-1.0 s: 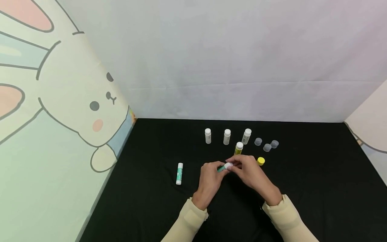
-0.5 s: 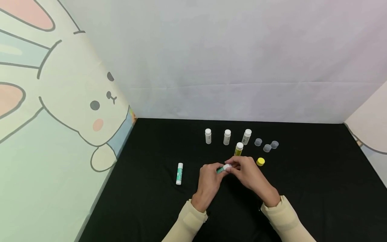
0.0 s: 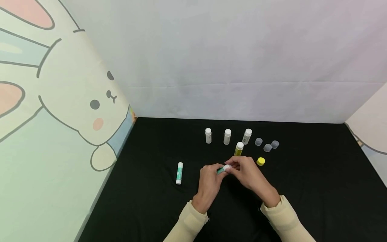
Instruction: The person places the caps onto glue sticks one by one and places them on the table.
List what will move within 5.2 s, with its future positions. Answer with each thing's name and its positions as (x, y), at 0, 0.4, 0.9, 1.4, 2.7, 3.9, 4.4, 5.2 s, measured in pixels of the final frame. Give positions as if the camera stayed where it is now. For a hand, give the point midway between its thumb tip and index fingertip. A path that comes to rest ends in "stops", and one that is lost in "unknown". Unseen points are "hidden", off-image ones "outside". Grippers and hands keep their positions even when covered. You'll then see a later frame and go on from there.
green and white glue stick: (221, 171) (221, 171) (216, 169) (210, 171) (199, 171) (193, 170) stops
left hand: (229, 172) (229, 172) (224, 170) (216, 173) (201, 172) (192, 177) stops
right hand: (227, 169) (226, 170) (221, 167) (214, 168) (200, 164) (192, 169) stops

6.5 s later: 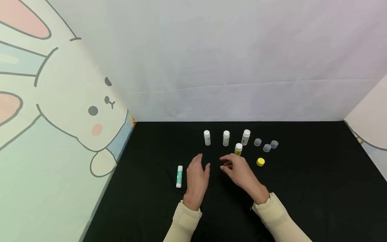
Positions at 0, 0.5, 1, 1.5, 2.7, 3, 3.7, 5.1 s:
left hand: (206, 160) (209, 157) (210, 154) (210, 150) (208, 142) (208, 140) (209, 138) (213, 140)
right hand: (221, 165) (231, 162) (240, 159) (251, 155) (269, 147) stops

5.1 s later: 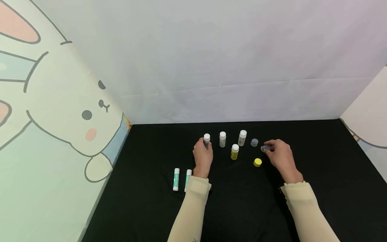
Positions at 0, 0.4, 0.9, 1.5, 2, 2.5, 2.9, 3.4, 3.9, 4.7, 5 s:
white glue stick: (207, 141) (207, 143) (208, 146) (210, 150) (211, 154) (212, 158) (212, 161) (214, 163) (216, 165) (218, 168) (219, 168)
clear plastic cap: (264, 149) (265, 148) (265, 148) (263, 147) (261, 148) (259, 149) (255, 150) (245, 152) (239, 156) (231, 160) (230, 162)
left hand: (209, 142) (209, 143) (211, 147) (213, 152) (214, 155) (215, 160) (215, 163) (218, 165) (220, 168) (222, 170) (222, 171)
right hand: (267, 148) (268, 147) (269, 147) (267, 147) (265, 147) (263, 149) (259, 150) (249, 153) (242, 157) (234, 162) (232, 163)

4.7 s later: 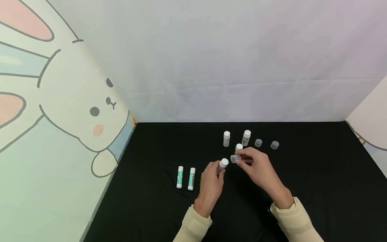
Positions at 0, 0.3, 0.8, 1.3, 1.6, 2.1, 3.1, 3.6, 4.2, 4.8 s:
clear plastic cap: (235, 159) (234, 160) (232, 162) (231, 163) (232, 163) (232, 165) (232, 166) (230, 166) stops
right hand: (238, 160) (236, 161) (234, 163) (233, 164) (233, 165) (232, 166) (233, 167) (231, 169) stops

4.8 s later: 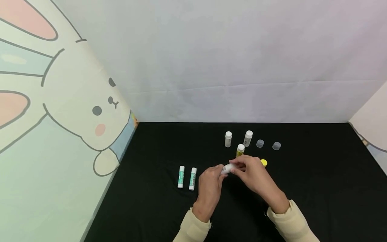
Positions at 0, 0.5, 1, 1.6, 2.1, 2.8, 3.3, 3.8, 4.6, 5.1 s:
white glue stick: (224, 171) (222, 172) (217, 175) (212, 177) (209, 177) (206, 175) stops
clear plastic cap: (230, 167) (228, 166) (221, 168) (214, 169) (209, 169) (206, 170) stops
left hand: (227, 174) (225, 176) (220, 179) (211, 182) (208, 183) stops
right hand: (232, 170) (228, 167) (221, 168) (213, 169) (208, 171) (205, 172) stops

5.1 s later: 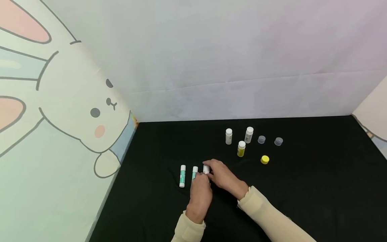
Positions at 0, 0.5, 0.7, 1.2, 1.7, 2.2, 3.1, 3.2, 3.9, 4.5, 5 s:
left hand: (208, 183) (208, 183) (207, 183) (208, 176) (216, 169) (219, 167) (223, 160) (224, 159) (226, 153) (227, 148) (227, 146)
right hand: (205, 170) (205, 171) (205, 171) (210, 172) (221, 170) (232, 169) (255, 161) (258, 160) (272, 151) (277, 147) (278, 145)

